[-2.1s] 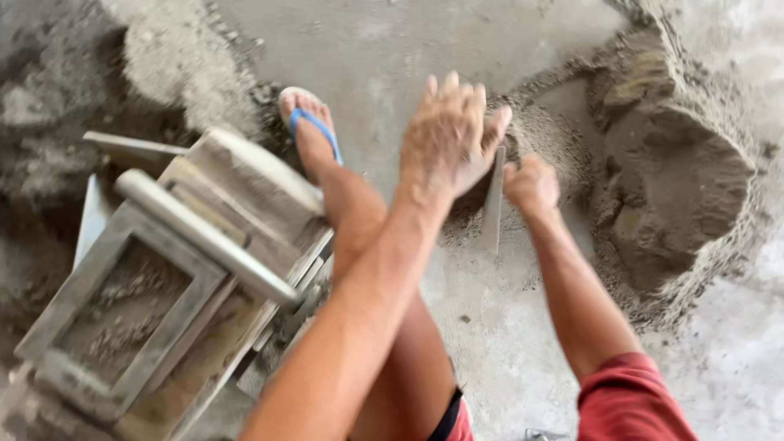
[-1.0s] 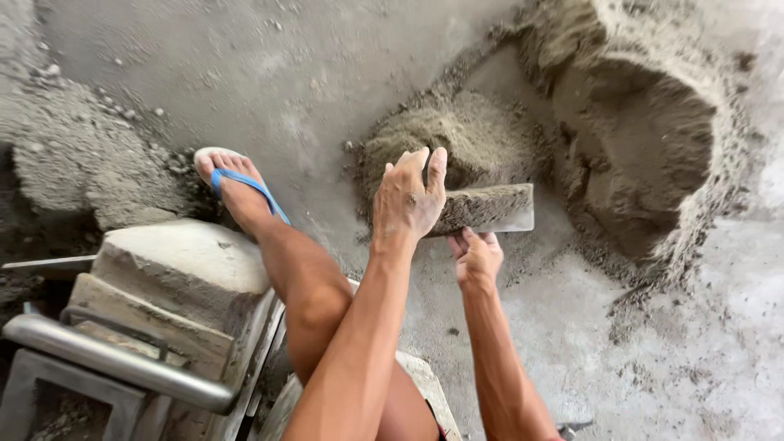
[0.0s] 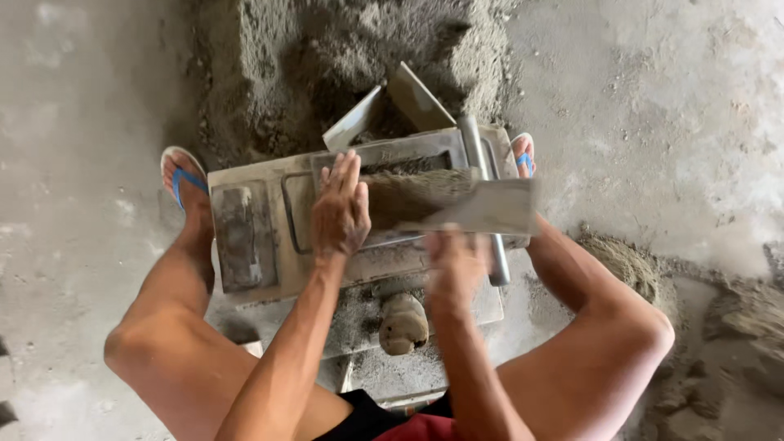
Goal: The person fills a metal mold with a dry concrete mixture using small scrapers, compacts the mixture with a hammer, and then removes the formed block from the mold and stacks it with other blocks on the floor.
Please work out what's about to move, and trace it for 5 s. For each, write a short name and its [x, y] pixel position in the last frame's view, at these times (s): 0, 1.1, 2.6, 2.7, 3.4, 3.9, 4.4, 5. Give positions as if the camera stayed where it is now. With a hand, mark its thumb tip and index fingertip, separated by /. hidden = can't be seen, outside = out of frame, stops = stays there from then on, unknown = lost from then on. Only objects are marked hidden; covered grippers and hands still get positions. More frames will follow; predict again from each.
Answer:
thin rectangular metal scraper plate: [472, 206] [429, 180] [348, 206] [343, 219] [405, 193] [363, 186] outside [673, 314]
left hand: [363, 193]/[360, 165] [350, 180]/[345, 152] [227, 210]/[234, 173] [274, 198]/[276, 165] [355, 183]/[345, 154] [251, 153]/[285, 114] [721, 201]/[716, 185] [684, 222]/[681, 208]
right hand: [468, 240]/[486, 229] [442, 180]/[477, 139] [354, 217]/[377, 197] [352, 224]/[377, 198] [415, 208]/[428, 205] [383, 191]/[378, 194] outside [688, 290]/[696, 280]

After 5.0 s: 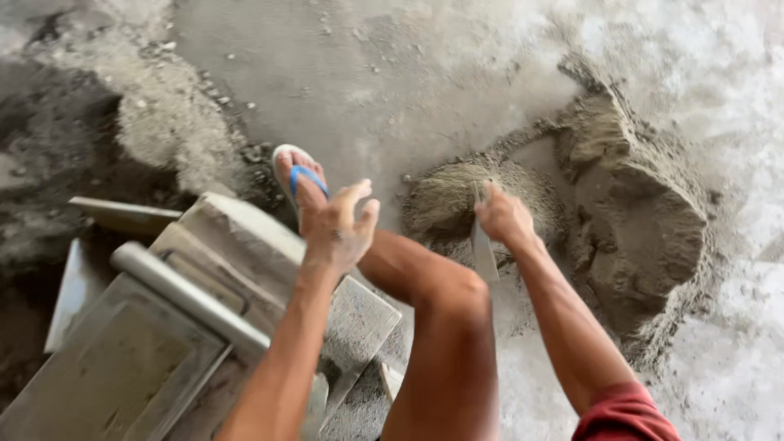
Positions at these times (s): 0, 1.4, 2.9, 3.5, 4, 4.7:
metal press lid with raised grip: hidden [45, 430] [121, 374] [130, 370] stops
steel tamping rod: [194, 300] [220, 307] outside outside [138, 428] outside
left hand: [375, 208]/[371, 187] outside outside outside outside outside
right hand: [476, 213]/[482, 193] [205, 314]/[231, 315] outside outside outside outside

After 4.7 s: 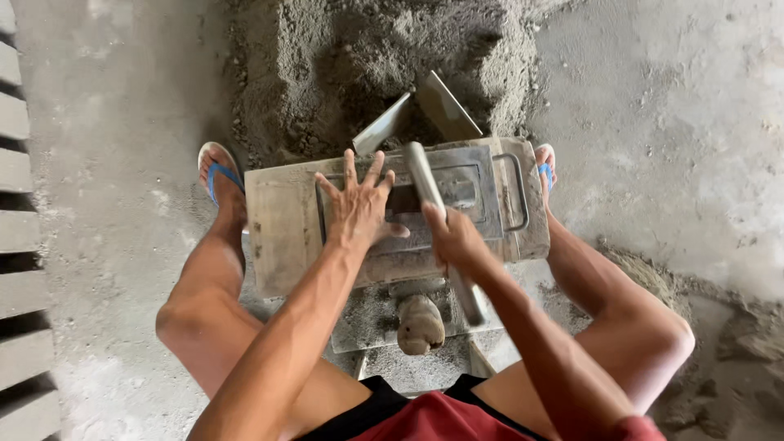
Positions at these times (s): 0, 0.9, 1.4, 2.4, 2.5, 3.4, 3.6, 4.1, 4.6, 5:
metal mold frame with two handles: [423, 200] [423, 200] [423, 200] [425, 202] [426, 229] [443, 339] [446, 346] [421, 312] stops
metal press lid with raised grip: [419, 197] [419, 197] [419, 197] [425, 203] [425, 230] [440, 347] [446, 355] [441, 388] [452, 343] [444, 348]
steel tamping rod: [445, 233] [444, 242] [468, 238] [522, 201] stops
left hand: [404, 245]/[391, 184] [401, 237]/[387, 185] [409, 233]/[387, 179] [332, 179]/[331, 193] [330, 206]/[335, 218] [350, 292]/[350, 309] [346, 320]/[350, 337] [358, 310]/[360, 315] [468, 365]/[445, 334] [482, 387]/[465, 346]
right hand: [427, 211]/[432, 247] [426, 226]/[430, 252] [460, 220]/[455, 250] [510, 161]/[510, 155] [509, 179]/[505, 179] [543, 304]/[536, 316] [549, 299]/[536, 319] [499, 286]/[485, 293] [526, 357]/[524, 320] [526, 377]/[530, 337]

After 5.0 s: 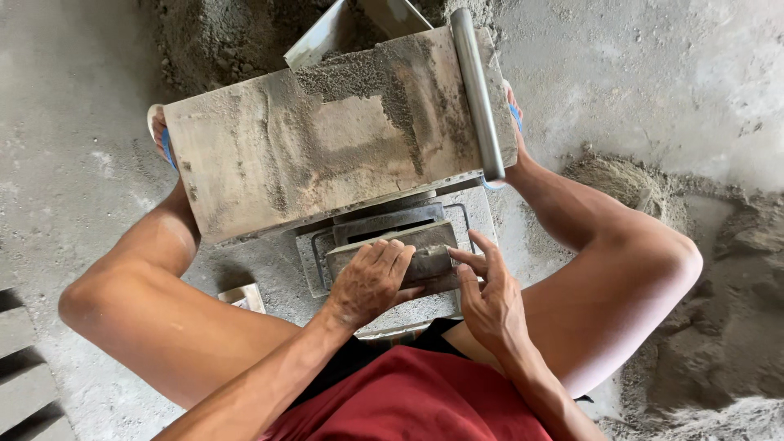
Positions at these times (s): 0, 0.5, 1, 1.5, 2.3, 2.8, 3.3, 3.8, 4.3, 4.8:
metal press lid with raised grip: [398, 266] [255, 176] [214, 162] [250, 9] stops
dark rectangular base plate: hidden hidden hidden [404, 264] hidden hidden hidden hidden hidden outside
gray concrete block: [394, 245] [394, 245] [394, 245] [403, 261] hidden hidden hidden hidden hidden outside
left hand: [431, 296]/[410, 256] [283, 186]/[233, 165] [224, 153]/[188, 163] [305, 244]/[342, 254] unknown
right hand: [469, 275]/[474, 233] [262, 145]/[234, 99] [251, 132]/[230, 95] [478, 226]/[455, 234] unknown

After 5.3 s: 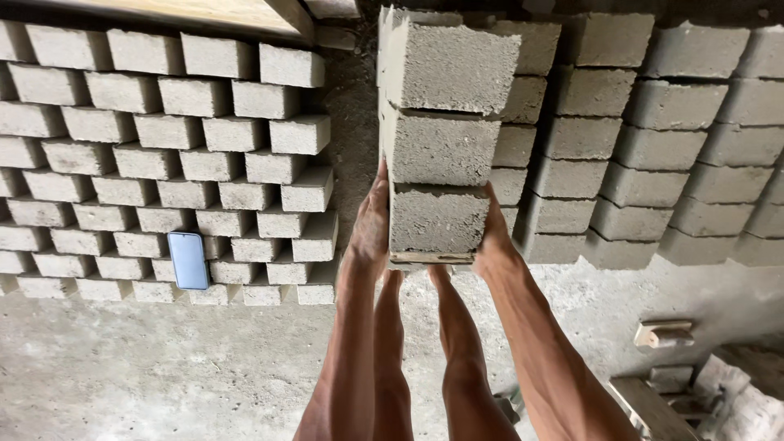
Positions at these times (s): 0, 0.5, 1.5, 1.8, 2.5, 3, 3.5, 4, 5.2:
dark rectangular base plate: [431, 257] [428, 251] [450, 433] outside outside outside outside outside outside
gray concrete block: [437, 220] [434, 215] [432, 194] [432, 194] hidden hidden hidden hidden hidden
left hand: [384, 189]/[389, 160] [377, 186]/[382, 155] outside/[417, 387] outside outside outside outside outside [717, 401]/[698, 391]
right hand: [481, 233]/[468, 209] [493, 228]/[476, 207] [515, 429]/[496, 392] outside outside outside outside outside outside

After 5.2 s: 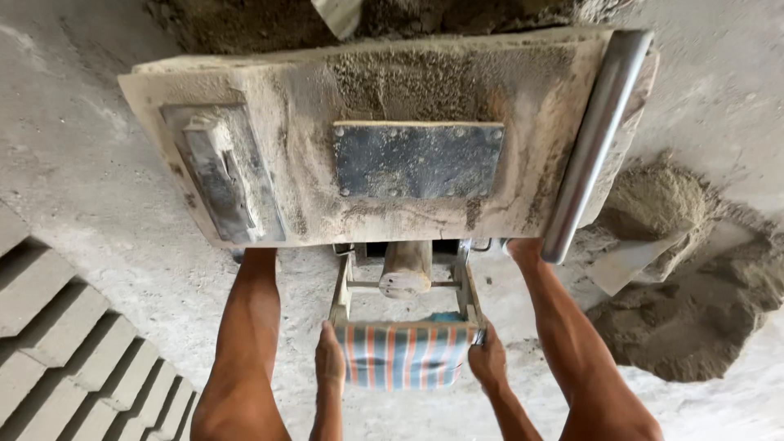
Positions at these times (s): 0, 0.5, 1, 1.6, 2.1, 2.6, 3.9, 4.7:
metal mold frame with two handles: [408, 254] [408, 254] [408, 254] [408, 254] [409, 225] [406, 301] hidden hidden
pale flat hand scraper: [339, 16] [339, 16] [339, 16] [339, 16] [339, 16] [339, 16] outside outside
left hand: [287, 221]/[291, 225] [336, 273]/[350, 275] [360, 237]/[372, 245] [384, 375]/[377, 356] [327, 213]/[327, 215] [231, 279]/[260, 274] outside outside
right hand: [476, 347]/[479, 318] [498, 348]/[510, 314] [484, 195]/[469, 197] [503, 346]/[488, 336] [474, 225]/[483, 214] [573, 280]/[537, 276] outside outside

